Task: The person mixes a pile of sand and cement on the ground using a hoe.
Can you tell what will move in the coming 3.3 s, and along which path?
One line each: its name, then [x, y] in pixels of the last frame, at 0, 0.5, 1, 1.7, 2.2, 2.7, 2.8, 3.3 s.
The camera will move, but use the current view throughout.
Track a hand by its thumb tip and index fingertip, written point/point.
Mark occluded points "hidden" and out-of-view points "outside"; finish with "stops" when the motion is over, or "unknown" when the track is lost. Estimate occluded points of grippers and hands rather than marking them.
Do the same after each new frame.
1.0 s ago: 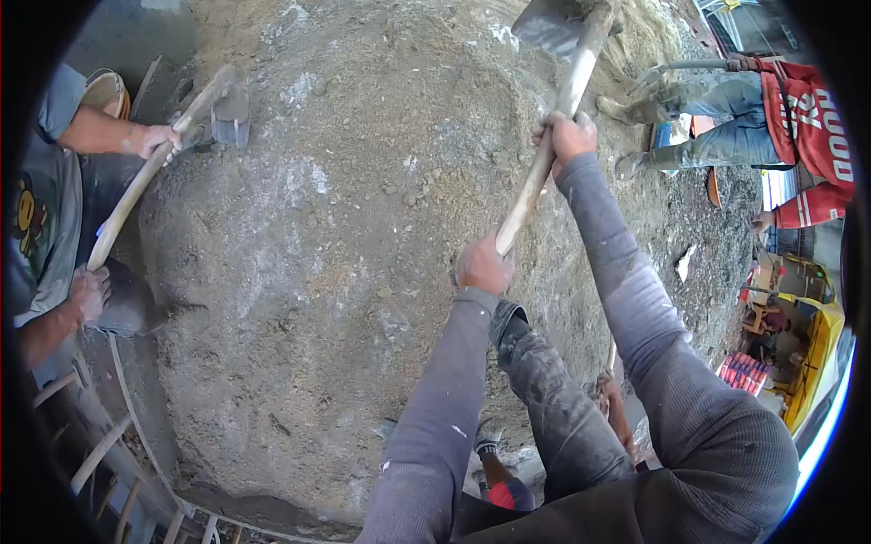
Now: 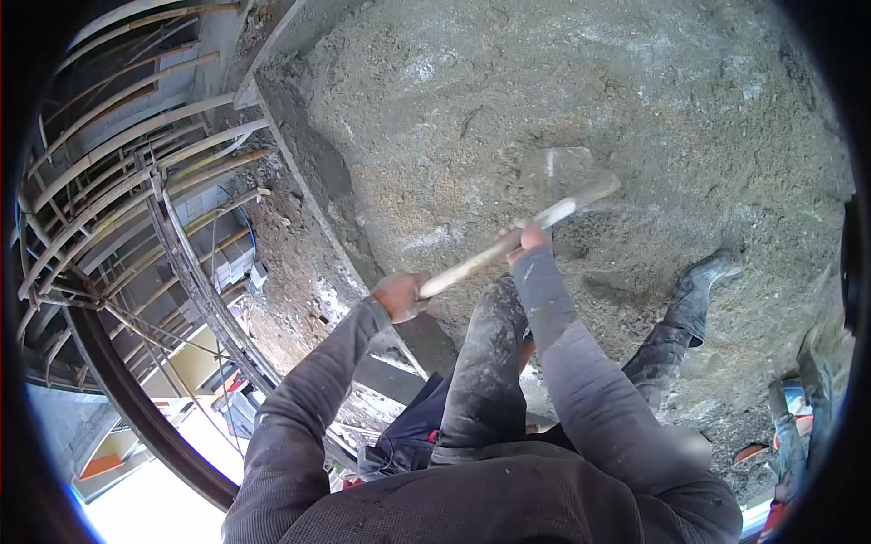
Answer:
wooden-handled hoe: [531, 228] [716, 273] hidden [727, 293] [702, 286] hidden [839, 255] [694, 241]
left hand: [430, 301]/[434, 286] [601, 298]/[610, 282] [822, 359]/[826, 348] [664, 328]/[660, 315] [605, 322]/[604, 312] [844, 279]/[846, 266] [815, 272]/[816, 257] [628, 286]/[627, 270]
right hand: [522, 219]/[521, 221] [709, 263]/[706, 265] unknown

